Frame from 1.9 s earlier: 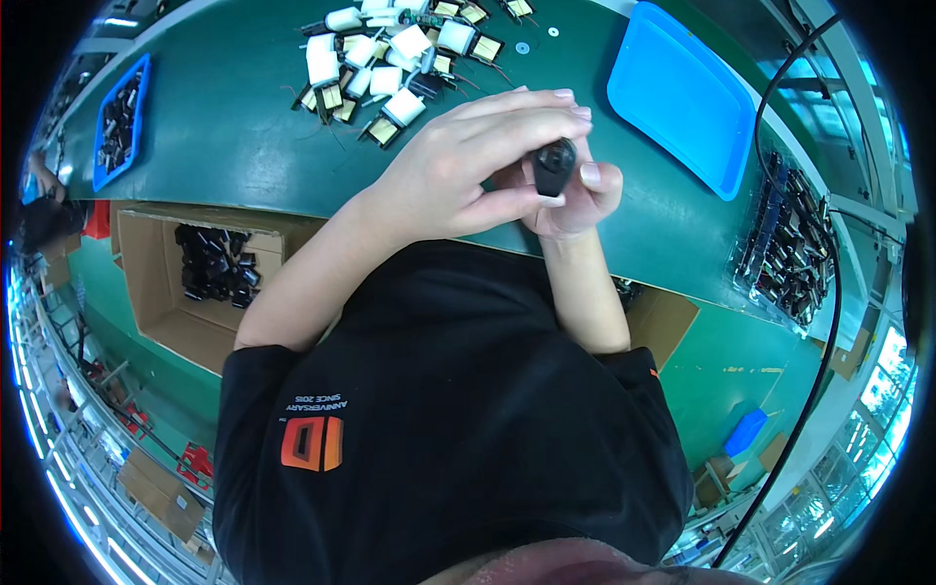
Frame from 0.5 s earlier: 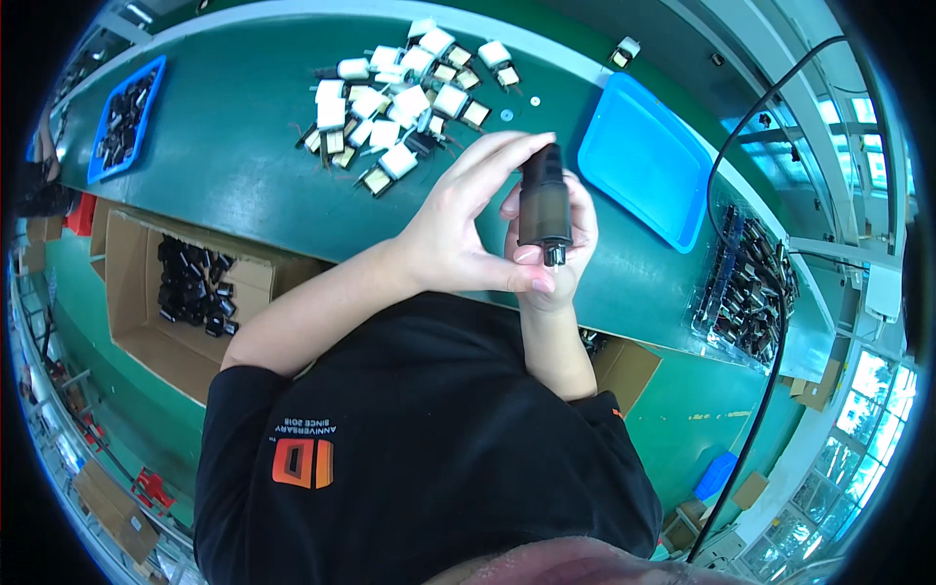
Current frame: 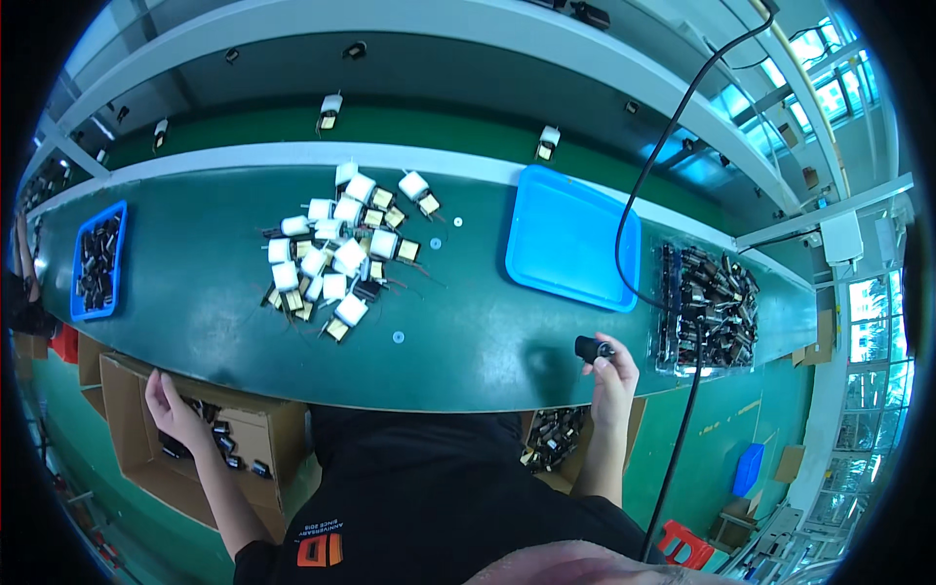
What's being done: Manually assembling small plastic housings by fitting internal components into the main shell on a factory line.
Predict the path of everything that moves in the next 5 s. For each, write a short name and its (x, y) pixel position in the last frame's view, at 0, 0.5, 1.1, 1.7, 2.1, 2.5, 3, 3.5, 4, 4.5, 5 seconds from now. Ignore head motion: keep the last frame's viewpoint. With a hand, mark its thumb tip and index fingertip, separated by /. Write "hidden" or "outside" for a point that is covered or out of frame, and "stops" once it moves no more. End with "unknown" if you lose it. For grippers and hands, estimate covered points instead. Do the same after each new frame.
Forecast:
assembled dark plastic housing: (592, 350) (594, 428) hidden hidden hidden hidden hidden hidden hidden hidden hidden
dark translucent shell: hidden hidden hidden hidden hidden (175, 410) (278, 361) (355, 347) (380, 348) (392, 345) (398, 343)
white insert with battery: (547, 142) (547, 142) (541, 127) (386, 107) (385, 78) (461, 263) (425, 346) (429, 362) (438, 367) (440, 359) (438, 355)
left hand: (165, 377)/(157, 368) (184, 370)/(180, 364) (221, 427)/(216, 423) (309, 474)/(293, 462) (314, 452)/(306, 452) (180, 409)/(180, 400) (280, 392)/(257, 342) (356, 344)/(369, 333) (382, 346)/(388, 335) (394, 338)/(396, 340) (397, 330)/(403, 341)
right hand: (595, 362)/(598, 335) (597, 436)/(599, 416) (540, 136)/(549, 117) (386, 103)/(414, 102) (406, 81)/(402, 70) (551, 243)/(529, 215) (489, 327)/(499, 282) (439, 359)/(437, 331) (436, 364)/(435, 338) (435, 363)/(435, 333) (428, 360)/(433, 325)

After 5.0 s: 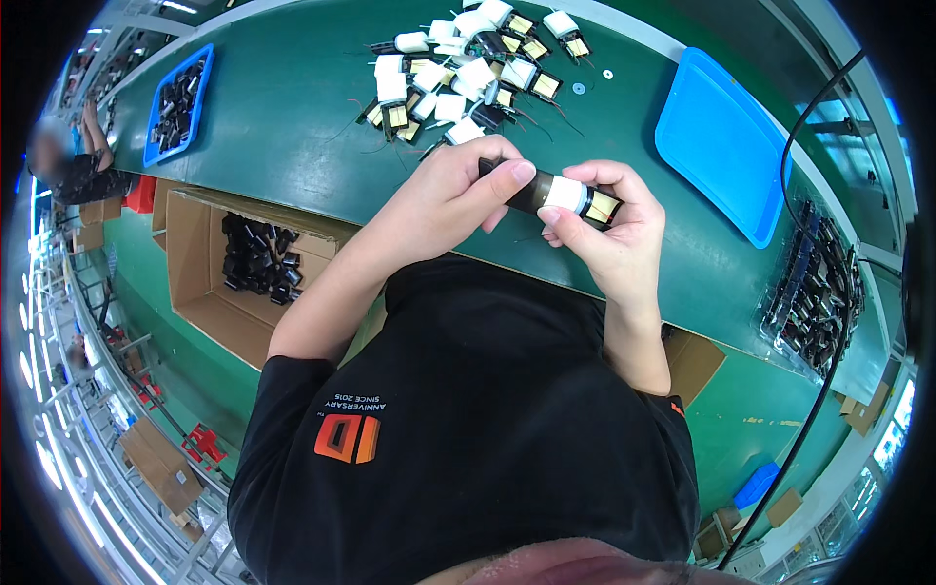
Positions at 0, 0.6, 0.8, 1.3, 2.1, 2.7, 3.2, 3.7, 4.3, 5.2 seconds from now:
dark translucent shell: (518, 184) (600, 222) (605, 222) (598, 214) (594, 214) (566, 182) (496, 147) (544, 164) (546, 197) (649, 100)
white insert with battery: (581, 199) hidden hidden hidden hidden hidden hidden (530, 130) (539, 162) (656, 81)
left hand: (522, 167)/(524, 185) (590, 262)/(628, 176) (594, 259)/(630, 176) (583, 244)/(617, 177) (580, 246)/(613, 180) (561, 212)/(587, 148) (523, 175)/(529, 90) (520, 226)/(536, 71) (542, 239)/(566, 112) (223, 232)/(216, 230)
right hand: (549, 215)/(565, 176) (603, 202)/(580, 166) (607, 187)/(582, 163) (603, 184)/(585, 168) (594, 192)/(584, 162) (597, 192)/(572, 137) (522, 197)/(561, 128) (527, 215)/(546, 127) (520, 243)/(541, 151) (637, 119)/(666, 74)

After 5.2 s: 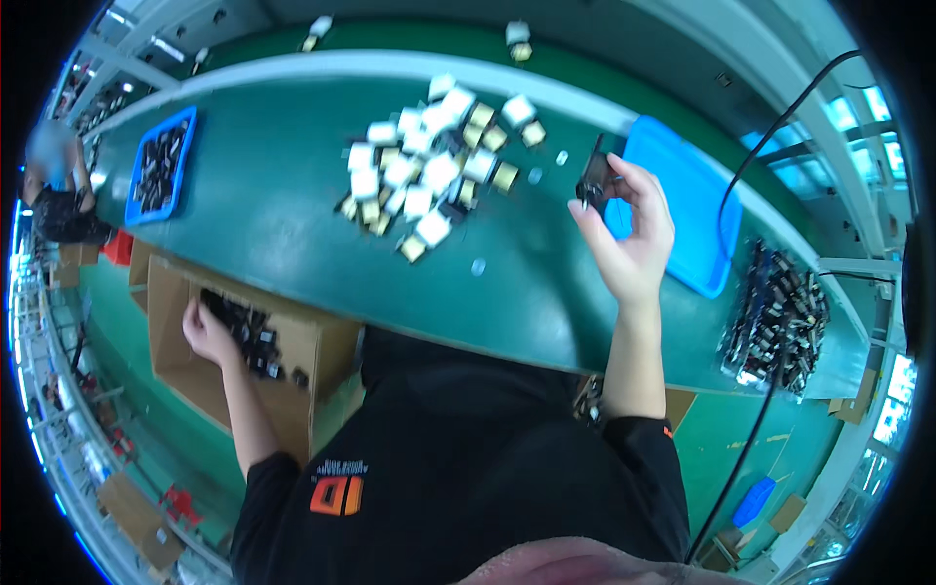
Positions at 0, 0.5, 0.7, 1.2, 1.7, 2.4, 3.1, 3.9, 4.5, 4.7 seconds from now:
dark translucent shell: (592, 184) (635, 419) hidden hidden hidden hidden hidden hidden hidden hidden
dark translucent shell: hidden hidden hidden hidden (204, 301) (353, 242) (493, 241) (456, 256) (489, 255) (498, 255)
white insert with battery: (518, 39) (518, 39) (518, 39) (563, 51) (556, 34) (548, 278) (581, 274) (576, 283) (596, 269) (598, 272)
left hand: (201, 305)/(195, 303) (277, 345)/(258, 338) (267, 346)/(255, 338) (268, 338)/(263, 339) (221, 300)/(185, 284) (372, 255)/(360, 218) (491, 259)/(497, 236) (428, 240)/(461, 238) (504, 290)/(512, 277) (506, 262)/(509, 241)
right hand: (582, 202)/(607, 157) (628, 430)/(625, 409) (619, 417)/(625, 390) (568, 48)/(590, 54) (545, 38)/(553, 26) (561, 287)/(572, 248) (567, 279)/(583, 254) (561, 294)/(578, 260) (593, 271)/(602, 250) (593, 271)/(603, 250)

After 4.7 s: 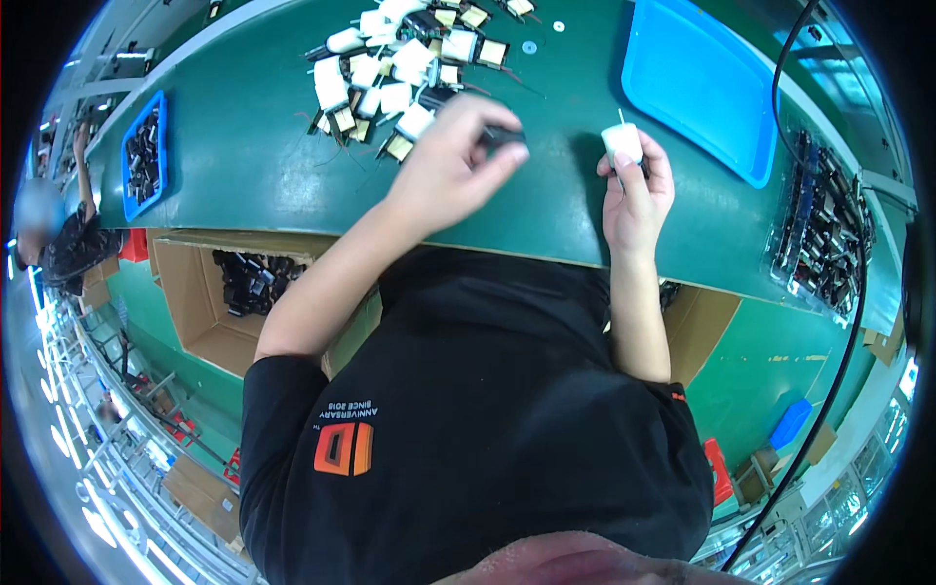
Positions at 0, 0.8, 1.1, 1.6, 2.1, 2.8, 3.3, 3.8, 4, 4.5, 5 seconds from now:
dark translucent shell: (500, 142) (462, 145) (479, 157) (487, 165) (533, 166) (592, 194) (597, 200) (603, 204) (601, 200) (597, 199) (557, 198)
white insert with battery: (623, 149) (544, 176) (562, 170) (559, 174) (573, 172) hidden hidden hidden hidden hidden hidden
left hand: (511, 149)/(511, 125) (454, 150)/(468, 112) (485, 171)/(496, 130) (496, 179)/(495, 135) (526, 225)/(532, 111) (589, 228)/(611, 154) (593, 236)/(616, 160) (596, 234)/(621, 165) (595, 238)/(617, 162) (590, 237)/(611, 161) (555, 210)/(578, 128)
right hand: (620, 155)/(629, 130) (528, 191)/(542, 157) (541, 186)/(551, 153) (539, 191)/(547, 157) (576, 177)/(574, 141) (596, 156)/(581, 140) (601, 163)/(589, 149) (600, 161)/(581, 130) (603, 168)/(584, 133) (606, 170)/(581, 132) (552, 231)/(575, 103)

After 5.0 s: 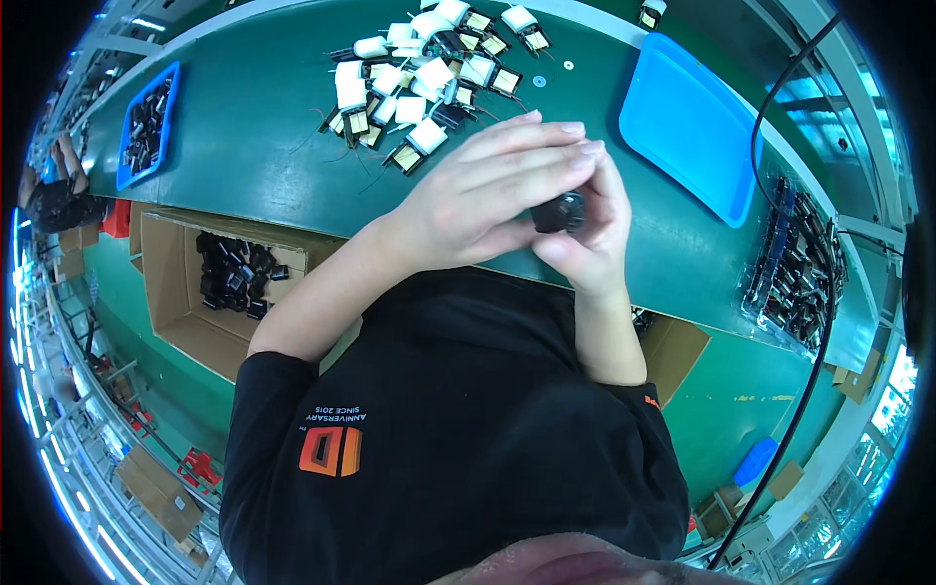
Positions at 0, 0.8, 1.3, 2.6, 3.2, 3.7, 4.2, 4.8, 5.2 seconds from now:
dark translucent shell: (559, 214) (580, 194) (578, 198) hidden hidden hidden hidden hidden hidden
white insert with battery: (652, 12) (652, 12) (652, 12) (723, 50) (505, 82) stops
white insert with battery: hidden hidden hidden outside outside outside (552, 171) (532, 207) (551, 203)
dark translucent shell: hidden hidden hidden hidden hidden hidden (287, 214) (454, 193) (474, 196)
left hand: (554, 226)/(586, 151) (570, 229)/(559, 105) (579, 253)/(570, 110) (279, 277)/(264, 270) (327, 307)/(300, 290) (289, 301)/(281, 292) (327, 217)/(283, 178) (439, 216)/(454, 169) (461, 220)/(478, 176)
right hand: (553, 241)/(582, 132) (571, 234)/(565, 130) (577, 235)/(574, 135) (701, 41)/(714, 34) outside outside (509, 200)/(507, 124) (534, 216)/(517, 186) (530, 214)/(521, 181)

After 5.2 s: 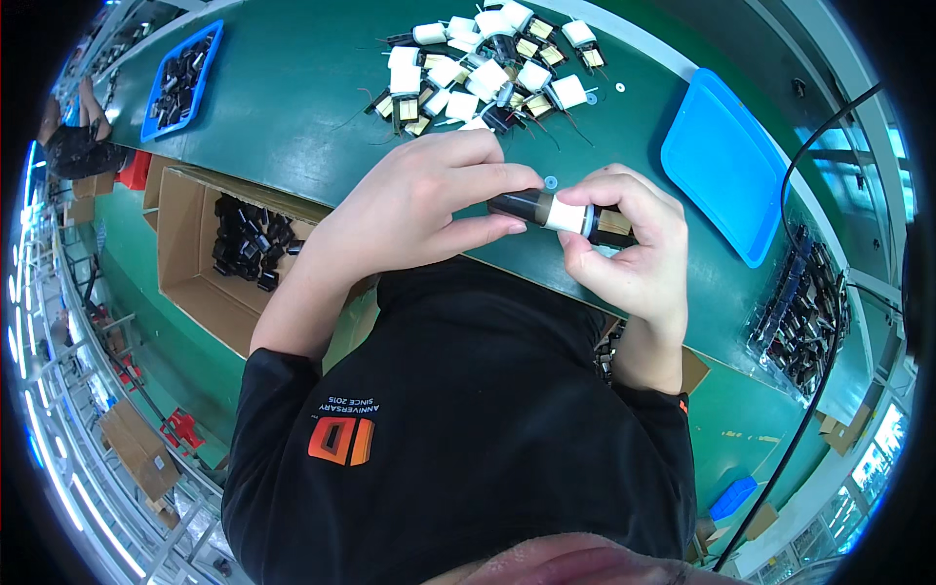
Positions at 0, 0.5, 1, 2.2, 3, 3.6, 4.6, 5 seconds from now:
white insert with battery: (586, 221) hidden hidden hidden (606, 159) (601, 162) (612, 165) (611, 148)
dark translucent shell: (522, 206) (592, 220) (607, 233) (602, 205) (622, 213) (602, 217) (564, 162) (561, 174)
left hand: (505, 227)/(529, 187) (586, 254)/(620, 179) (597, 260)/(635, 199) (589, 245)/(624, 181) (612, 264)/(626, 115) (596, 260)/(623, 113) (554, 169)/(580, 130) (550, 194)/(562, 142)
right hand: (574, 232)/(573, 199) (605, 201)/(585, 164) (616, 204)/(603, 174) (628, 218)/(590, 156) (619, 264)/(618, 153) (586, 269)/(605, 165) (588, 203)/(603, 185) (547, 219)/(639, 170)

